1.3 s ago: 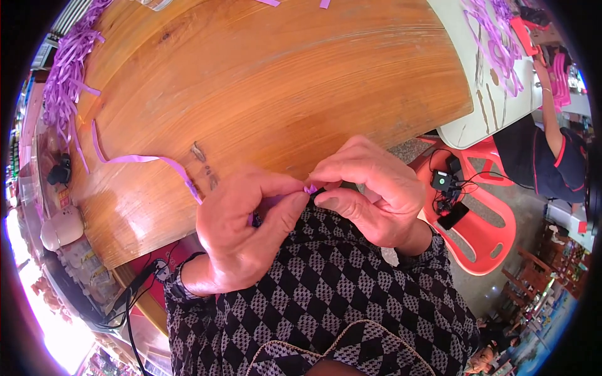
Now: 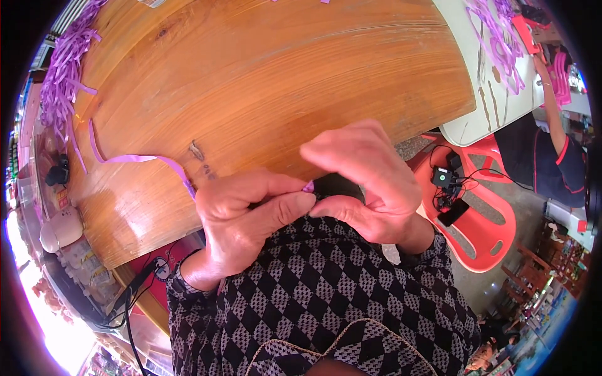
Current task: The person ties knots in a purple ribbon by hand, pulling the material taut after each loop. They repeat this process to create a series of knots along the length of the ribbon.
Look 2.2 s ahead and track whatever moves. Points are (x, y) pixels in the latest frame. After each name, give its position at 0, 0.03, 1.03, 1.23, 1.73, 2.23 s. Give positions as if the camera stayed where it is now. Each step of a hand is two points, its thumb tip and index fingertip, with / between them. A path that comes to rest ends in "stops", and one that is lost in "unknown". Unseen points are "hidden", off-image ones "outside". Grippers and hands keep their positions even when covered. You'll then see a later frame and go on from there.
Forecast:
purple ribbon: (195, 197) (196, 198) (206, 211) (197, 199) (221, 144) (251, 176)
left hand: (306, 195)/(300, 186) (308, 195)/(302, 188) (304, 210)/(301, 206) (297, 224)/(293, 219) (199, 167)/(198, 155) (243, 154)/(264, 164)
right hand: (317, 197)/(321, 150) (315, 198)/(319, 148) (317, 211)/(323, 201) (323, 222)/(332, 217) (453, 85)/(450, 75) (274, 164)/(254, 145)

